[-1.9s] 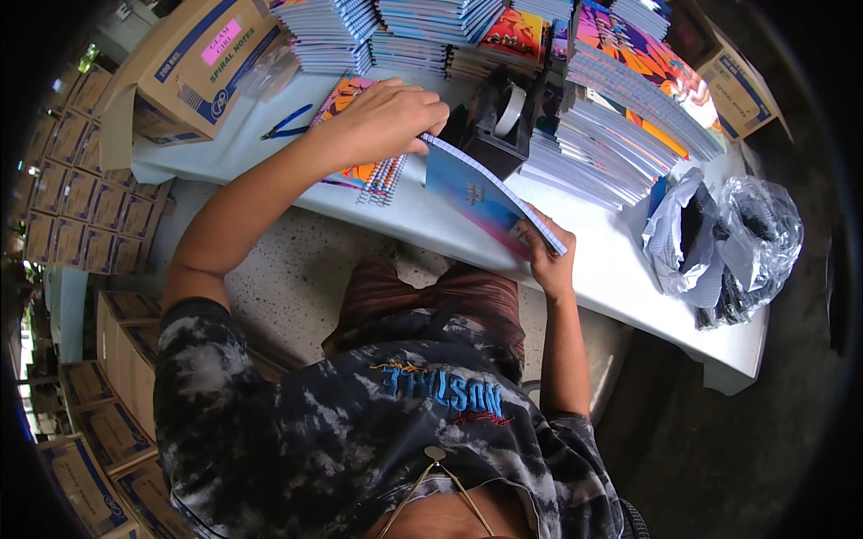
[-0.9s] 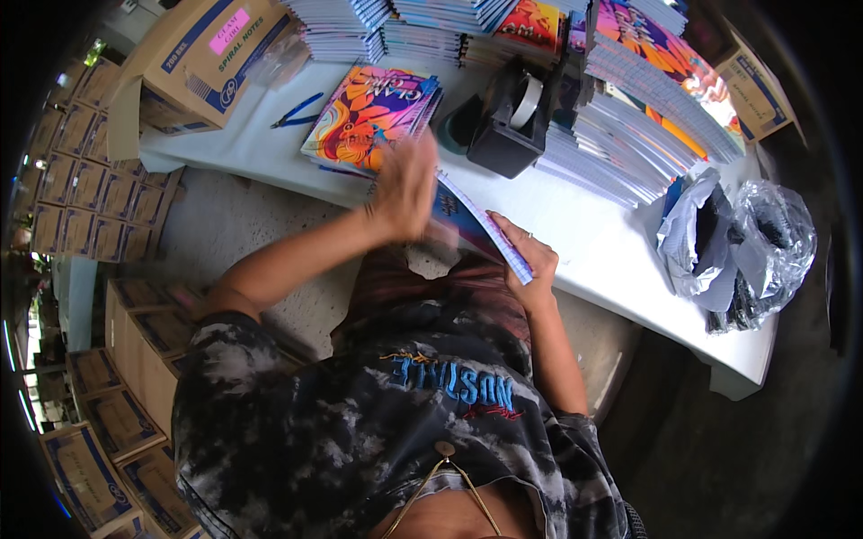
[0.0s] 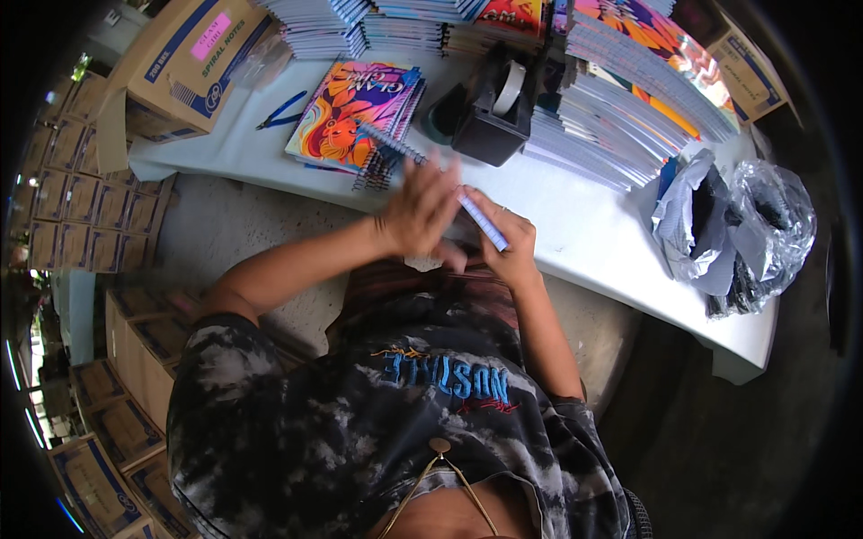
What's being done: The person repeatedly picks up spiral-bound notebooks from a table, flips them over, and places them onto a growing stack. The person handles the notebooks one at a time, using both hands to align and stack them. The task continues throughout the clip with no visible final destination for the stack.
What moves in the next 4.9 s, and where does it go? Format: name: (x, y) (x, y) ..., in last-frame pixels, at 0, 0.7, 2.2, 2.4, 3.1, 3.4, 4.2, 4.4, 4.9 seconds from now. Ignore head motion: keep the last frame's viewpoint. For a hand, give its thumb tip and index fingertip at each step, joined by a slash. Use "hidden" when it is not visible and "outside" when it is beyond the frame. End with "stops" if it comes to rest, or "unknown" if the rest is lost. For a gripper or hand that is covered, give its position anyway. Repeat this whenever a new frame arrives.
colorful Glam Girl notebook: (456, 197) (441, 175) (457, 258) (455, 258) (441, 264) (465, 99) (351, 108) stops
black spiral coil: (398, 146) (446, 160) (482, 211) (477, 213) (494, 241) (487, 192) (396, 123) (400, 114) (391, 117)
left hand: (455, 277)/(464, 193) (474, 304)/(469, 227) (454, 213)/(459, 203) (453, 211)/(460, 200) (441, 219)/(449, 179) (369, 142)/(374, 114) (318, 134)/(274, 125) (311, 132)/(290, 121) (288, 137)/(291, 131)
right hand: (474, 228)/(469, 191) (473, 224)/(474, 185) (477, 223)/(481, 218) (476, 228)/(481, 223) (479, 230)/(485, 214) (579, 148)/(590, 138) (390, 114)/(428, 89) (369, 115)/(407, 90) (367, 129)/(406, 83)

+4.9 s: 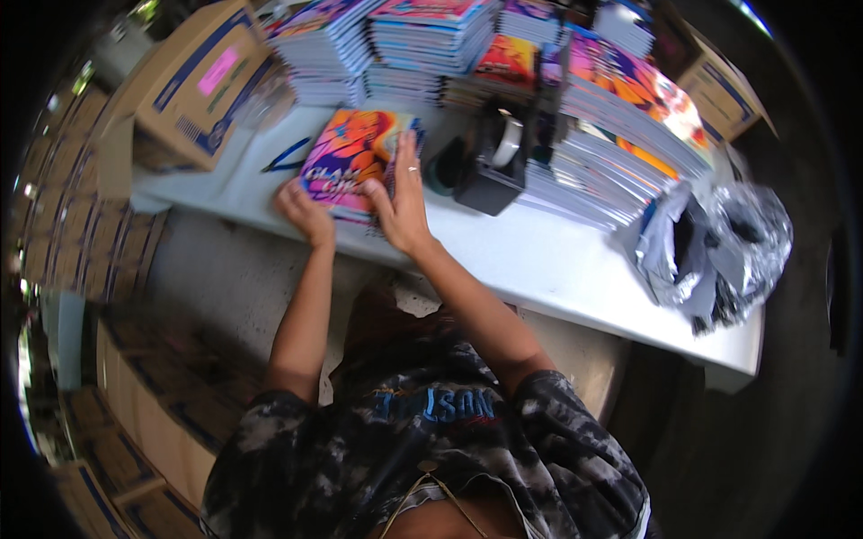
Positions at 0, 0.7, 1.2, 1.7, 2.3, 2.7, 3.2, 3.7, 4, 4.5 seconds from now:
colorful Glam Girl notebook: (636, 84) (636, 84) (636, 84) (636, 84) (560, 167) (502, 239) (504, 228) stops
black spiral coil: hidden hidden (709, 244) (451, 261) (418, 224) (402, 206) (384, 187) (383, 194) (386, 190) (366, 200)
left hand: (291, 186)/(292, 180) (325, 201)/(324, 188) (358, 228)/(360, 215) (439, 288)/(447, 246) (462, 260)/(469, 209) (462, 241)/(461, 221) (415, 189)/(420, 180) (419, 180)/(421, 182) (423, 174)/(422, 183) (426, 159)/(416, 192)
right hand: (373, 182)/(408, 138) (673, 238)/(680, 244) (711, 239)/(717, 237) (542, 238)/(548, 207) (620, 244)/(631, 218) (543, 258)/(553, 239) (541, 246)/(541, 229) stops

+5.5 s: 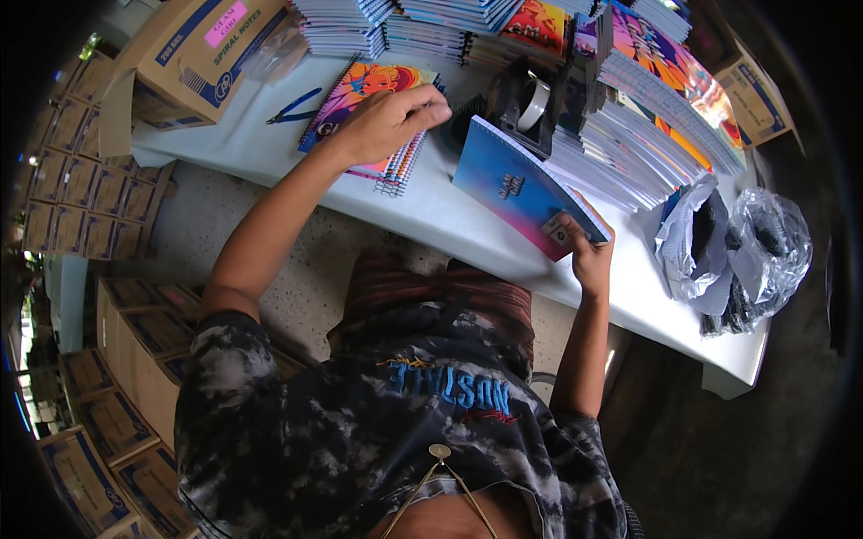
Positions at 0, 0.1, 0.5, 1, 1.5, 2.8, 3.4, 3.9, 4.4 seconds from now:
colorful Glam Girl notebook: (523, 191) (524, 190) (523, 191) (520, 196) (501, 201) (471, 224) (471, 227) (456, 169) (458, 265)
black spiral coil: (402, 116) (411, 120) (402, 117) (439, 121) (416, 115) (436, 188) (434, 179) (458, 167) (498, 209)
left hand: (441, 116)/(434, 113) (445, 121)/(439, 121) (441, 121)/(437, 127) (455, 131)/(463, 112) (460, 154)/(469, 104) (474, 242)/(462, 148) (478, 254)/(476, 159) (489, 305)/(493, 226) (472, 207)/(482, 192)
right hand: (563, 218)/(564, 195) (562, 218)/(564, 195) (561, 220)/(561, 196) (555, 222)/(553, 198) (543, 233)/(535, 205) (497, 246)/(495, 211) (484, 241)/(474, 200) (473, 243)/(485, 185) (477, 218)/(489, 197)

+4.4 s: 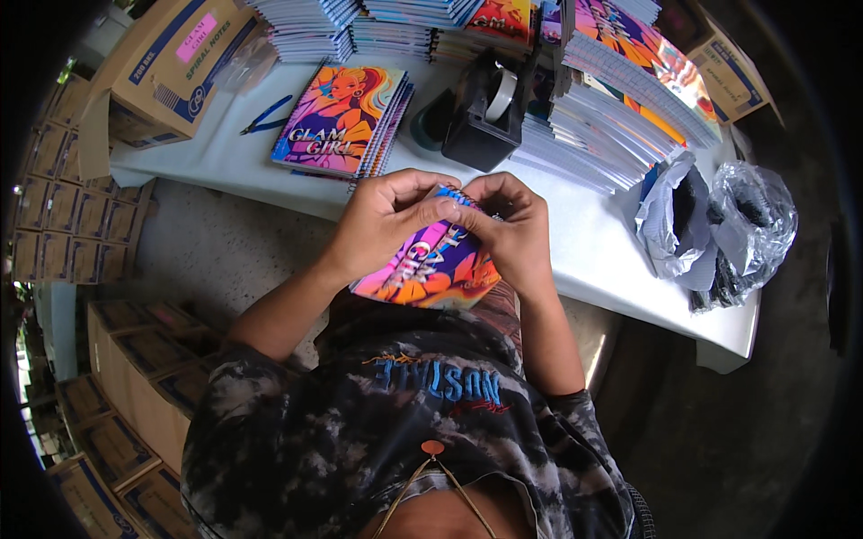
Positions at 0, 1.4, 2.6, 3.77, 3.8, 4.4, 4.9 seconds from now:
colorful Glam Girl notebook: (431, 259) (340, 115) stops
colorful Glam Girl notebook: (647, 43) (647, 43) (647, 43) (647, 43) (647, 43) (647, 43) (579, 131)
black spiral coil: (469, 201) (381, 126) stops
black spiral coil: hidden hidden hidden (705, 214) (709, 213) (447, 216) hidden
left hand: (442, 200)/(452, 184) (294, 126)/(284, 123) (311, 140)/(315, 128) (354, 174)/(358, 161) (354, 174)/(358, 161) (448, 241)/(462, 200) (468, 203)/(471, 165)
right hand: (448, 211)/(459, 189) (381, 106)/(412, 82) (670, 224)/(679, 230) (701, 215)/(699, 217) (705, 215)/(701, 216) (582, 167)/(597, 138) (655, 229)/(665, 198)

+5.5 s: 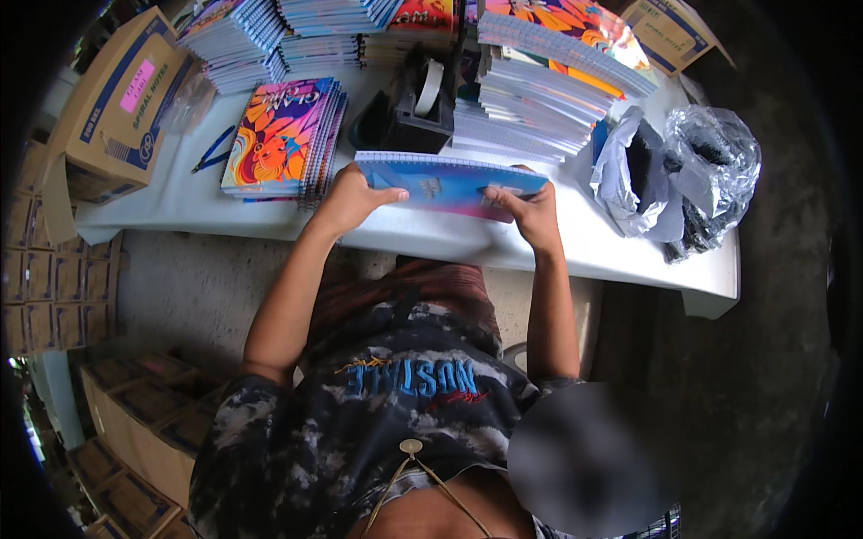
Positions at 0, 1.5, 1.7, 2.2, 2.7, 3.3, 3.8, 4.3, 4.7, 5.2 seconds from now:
colorful Glam Girl notebook: (448, 187) (437, 178) (437, 179) (436, 179) (434, 173) (430, 175) (419, 184) (395, 213) (392, 218) (380, 207)
black spiral coil: hidden (288, 196) (309, 208) (304, 187) (300, 165) (299, 169) (319, 149) (313, 176) (324, 185) (342, 175)
left hand: (402, 195)/(397, 183) (328, 126)/(327, 168) (308, 164)/(325, 181) (355, 353)/(369, 349) (331, 140)/(328, 148) (344, 130)/(344, 124) (347, 156)/(354, 115) (372, 247)/(329, 170) (370, 248)/(321, 170) (389, 269)/(368, 194)
right hand: (485, 192)/(489, 185) (480, 193)/(474, 171) (479, 193)/(473, 171) (478, 191)/(477, 168) (475, 185)/(473, 164) (474, 190)/(467, 170) (468, 202)/(450, 179) (440, 232)/(426, 207) (428, 237)/(419, 212) (430, 232)/(413, 207)

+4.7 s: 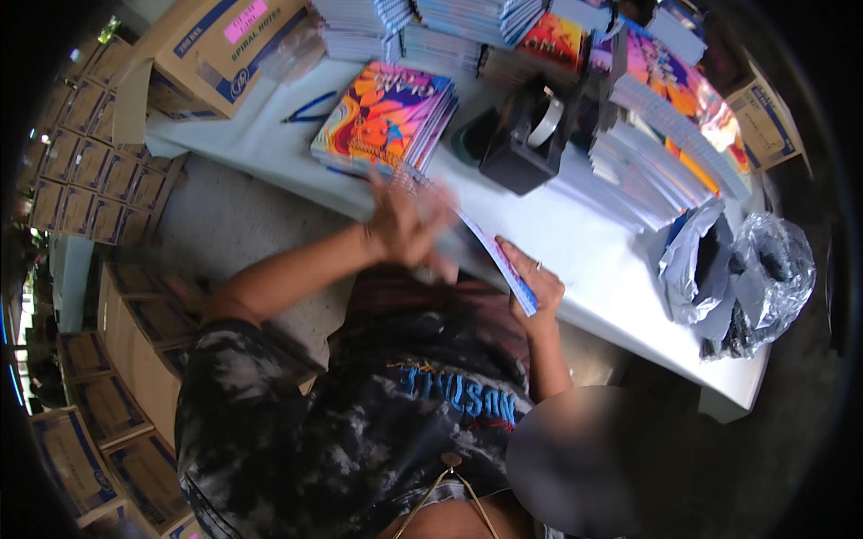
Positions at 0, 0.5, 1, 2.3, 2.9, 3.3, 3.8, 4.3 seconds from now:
colorful Glam Girl notebook: (475, 237) (467, 223) (468, 233) (489, 197) (457, 173) (480, 190) (491, 298) (461, 252)
black spiral coil: (421, 183) (440, 179) (450, 205) (499, 167) (464, 153) (491, 180) (528, 240) (508, 229)
left hand: (446, 259)/(423, 169) (457, 285)/(463, 208) (471, 292)/(475, 203) (609, 89)/(587, 64) (520, 281)/(538, 195) (492, 323)/(520, 254) (501, 239)/(512, 226) (430, 187)/(418, 140)
right hand: (503, 267)/(503, 240) (506, 263)/(499, 234) (490, 265)/(483, 226) (512, 224)/(510, 213) (510, 238)/(515, 210) (502, 248)/(517, 208) (534, 255)/(530, 253) (514, 225)/(538, 213)

